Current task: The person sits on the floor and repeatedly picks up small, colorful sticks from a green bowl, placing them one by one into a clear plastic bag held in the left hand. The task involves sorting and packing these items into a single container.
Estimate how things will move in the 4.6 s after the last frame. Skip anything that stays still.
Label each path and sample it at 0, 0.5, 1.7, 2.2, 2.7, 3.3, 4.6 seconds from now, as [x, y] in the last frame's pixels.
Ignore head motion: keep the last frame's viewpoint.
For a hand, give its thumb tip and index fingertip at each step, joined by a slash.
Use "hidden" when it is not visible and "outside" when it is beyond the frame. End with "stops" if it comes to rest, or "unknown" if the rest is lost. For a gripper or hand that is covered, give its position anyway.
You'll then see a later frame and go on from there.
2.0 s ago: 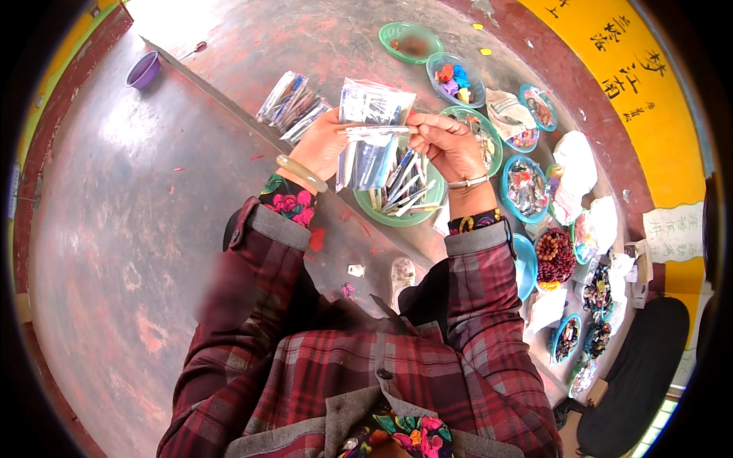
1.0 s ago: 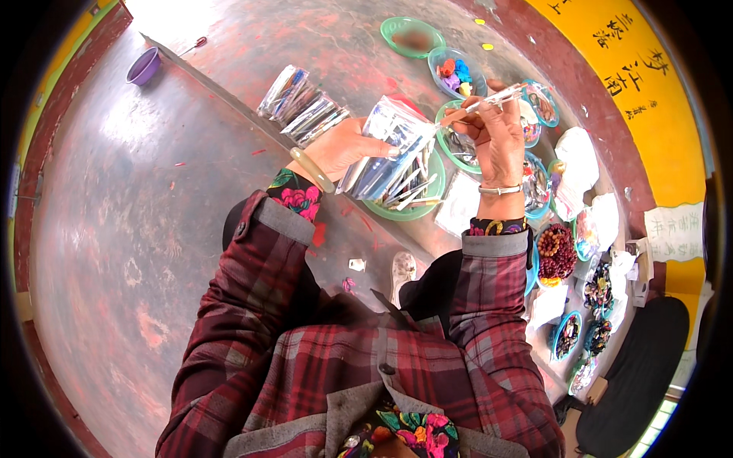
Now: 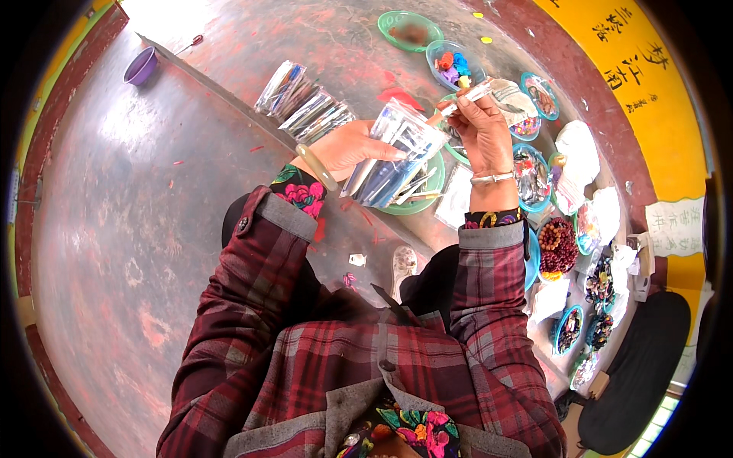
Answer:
clear zip bag of pens: [394, 155] [394, 152] [389, 150] [378, 121] [369, 115] [369, 117] [403, 161]
clear pen with brown grip: [455, 105] [428, 112] hidden hidden hidden hidden hidden
left hand: [400, 151]/[410, 139] [401, 147]/[409, 138] [396, 134]/[407, 127] [379, 109]/[390, 102] [373, 104]/[381, 97] [373, 102]/[380, 94] [403, 146]/[418, 139]
right hand: [462, 99]/[459, 95] [445, 103]/[440, 93] [431, 109]/[422, 103] [442, 106]/[438, 101] [416, 166]/[414, 163] [407, 185]/[404, 183] [515, 97]/[532, 83]

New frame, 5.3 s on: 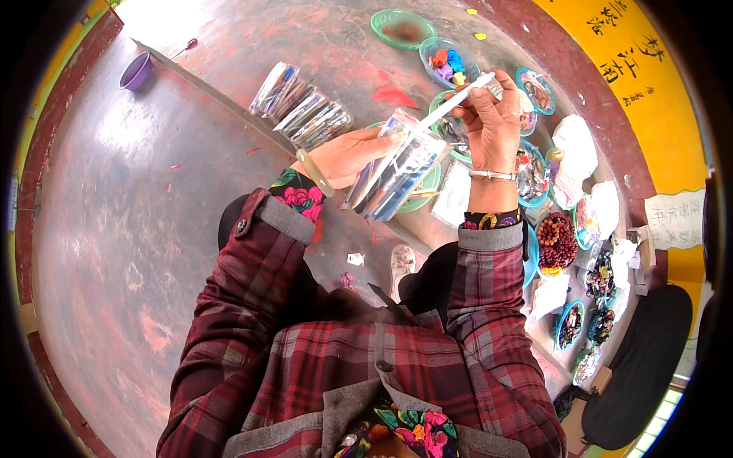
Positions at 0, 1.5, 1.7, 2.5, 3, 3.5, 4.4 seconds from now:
clear zip bag of pens: [397, 166] [389, 157] [388, 154] [379, 122] [382, 119] [377, 113] [343, 101]
white pen: [454, 102] [397, 132] hidden hidden hidden hidden hidden
left hand: [393, 136]/[408, 142] [384, 136]/[393, 127] [385, 128]/[395, 123] [344, 81]/[377, 81] [374, 110]/[382, 91] [374, 111]/[377, 86] [341, 90]/[345, 72]
right hand: [474, 89]/[489, 71] [415, 105]/[416, 101] [421, 97]/[412, 100] [404, 130]/[390, 114] [399, 120]/[398, 107] [400, 118]/[397, 110] [389, 177]/[389, 177]

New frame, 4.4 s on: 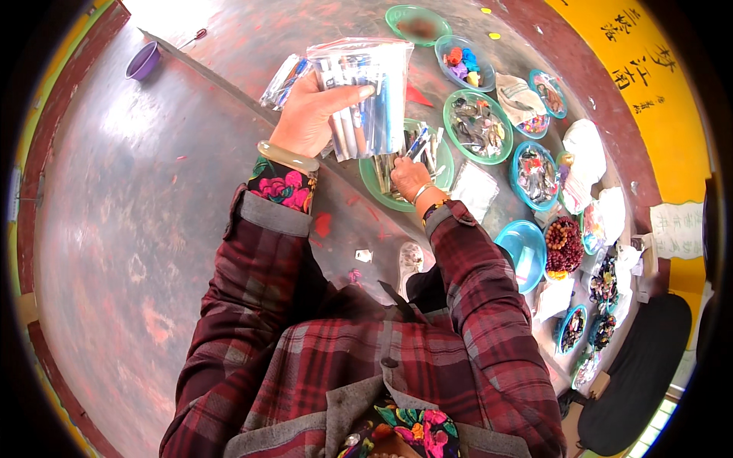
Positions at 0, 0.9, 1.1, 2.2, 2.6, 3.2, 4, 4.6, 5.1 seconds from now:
clear zip bag of pens: [363, 97] [361, 102] [369, 100] [370, 100] [363, 101] [400, 139] [412, 155] [406, 144] [403, 142]
gray and white pen: hidden hidden hidden hidden hidden [518, 110] [470, 124] hidden hidden
left hand: [361, 85]/[366, 67] [359, 89]/[363, 73] [366, 88]/[371, 71] [374, 101]/[377, 75] [368, 99]/[373, 76] [399, 139]/[411, 113] [407, 153]/[420, 128] [402, 131]/[411, 114] [399, 126]/[408, 111]
right hand: [401, 174]/[400, 174] [392, 182]/[395, 163] [395, 180]/[400, 165] [401, 186]/[401, 183] [412, 161]/[415, 164] [556, 105]/[570, 87] [496, 100]/[497, 78] [455, 104]/[447, 97] [447, 108]/[438, 91]

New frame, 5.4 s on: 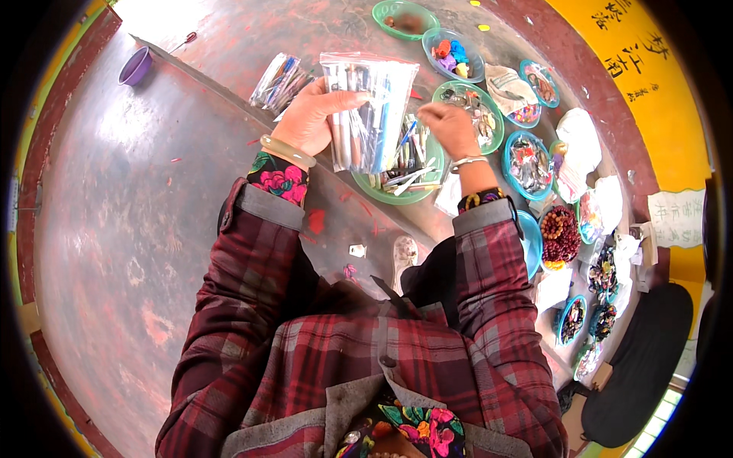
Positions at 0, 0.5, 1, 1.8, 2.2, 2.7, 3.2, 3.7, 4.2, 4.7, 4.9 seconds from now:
clear zip bag of pens: [366, 111] [361, 108] [368, 107] [389, 145] [391, 147] [391, 152] [393, 143] [389, 135] [374, 116] [358, 103] [353, 105]
white pen with clip: hidden hidden hidden [489, 98] [472, 102] [455, 112] [425, 127] hidden hidden hidden hidden
left hand: [359, 96]/[368, 78] [352, 91]/[362, 78] [358, 90]/[368, 76] [388, 138]/[402, 117] [391, 139]/[405, 118] [395, 140]/[405, 126] [392, 128]/[403, 115] [381, 115]/[391, 103] [364, 94]/[372, 80] [347, 81]/[354, 68] [347, 82]/[357, 70]
right hand: [420, 114]/[418, 114] [387, 178]/[389, 181] [389, 170]/[391, 171] [524, 92]/[537, 77] [498, 89]/[508, 69] [477, 90]/[485, 71] [441, 100]/[448, 85] [434, 95]/[426, 83] [391, 129]/[385, 115] [405, 169]/[407, 166] [406, 173]/[410, 170]

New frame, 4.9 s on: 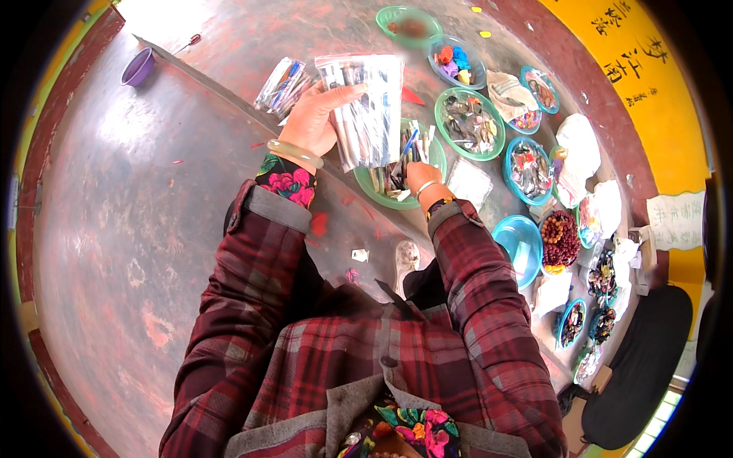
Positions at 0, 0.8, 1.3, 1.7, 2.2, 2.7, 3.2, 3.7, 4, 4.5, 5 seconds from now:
clear zip bag of pens: [363, 110] [385, 130] [402, 158] [401, 159] [405, 158] [401, 150] [362, 106] [366, 107] [372, 111] [390, 137] [401, 156]
black pen: hidden [486, 118] [477, 106] [461, 109] [426, 130] hidden hidden hidden hidden hidden hidden
white pen with thick cap: hidden hidden hidden hidden hidden hidden hidden hidden hidden [509, 121] [480, 118]
left hand: [358, 87]/[367, 75] [383, 117]/[391, 101] [411, 152]/[421, 135] [411, 152]/[421, 137] [413, 146]/[422, 136] [407, 132]/[416, 119] [365, 95]/[371, 80] [356, 88]/[365, 76] [366, 103]/[377, 82] [393, 145]/[407, 117] [414, 165]/[426, 137]
right hand: [409, 178]/[413, 175] [487, 116]/[500, 83] [504, 99]/[518, 84] [476, 100]/[489, 81] [452, 109]/[453, 95] [434, 120]/[422, 111] [435, 124]/[433, 121] [401, 187]/[400, 186] [403, 165]/[403, 166] [543, 116]/[554, 103] [516, 109]/[531, 93]

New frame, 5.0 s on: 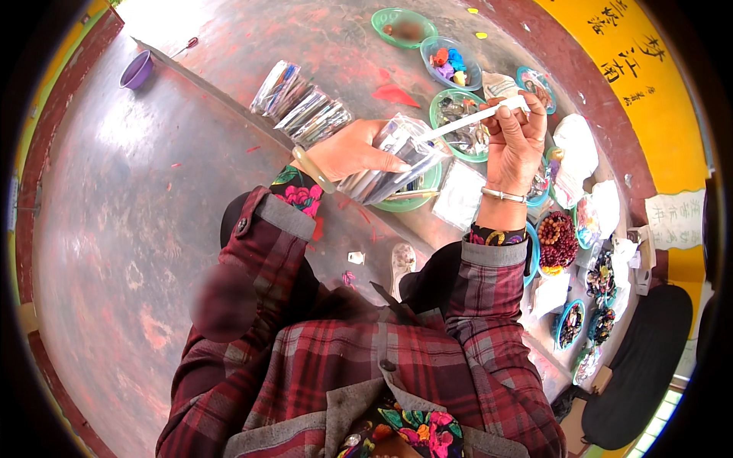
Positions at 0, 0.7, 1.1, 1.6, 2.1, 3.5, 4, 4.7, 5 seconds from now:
clear zip bag of pens: [392, 159] [396, 162] [392, 160] [388, 154] [385, 151] [396, 120] [362, 96] [346, 90] [342, 100]
white pen with thick cap: [470, 119] [426, 136] [406, 151] [390, 159] hidden hidden hidden hidden hidden
beige pen: [413, 195] [413, 195] [413, 195] [413, 195] [413, 195] [413, 195] [413, 195] [397, 196] [400, 183]
left hand: [404, 168]/[417, 140] [408, 165]/[420, 143] [406, 159]/[416, 141] [407, 147]/[416, 133] [402, 142]/[411, 127] [388, 147]/[397, 104] [363, 108]/[367, 73] [345, 96]/[352, 73] [345, 103]/[352, 78]
right hand: [506, 109]/[521, 93] [444, 117]/[459, 96] [431, 123]/[437, 110] [423, 118]/[421, 114] [413, 122]/[415, 112] [396, 145]/[396, 122] [418, 124]/[408, 115] [414, 190]/[412, 189] [415, 180]/[414, 173]

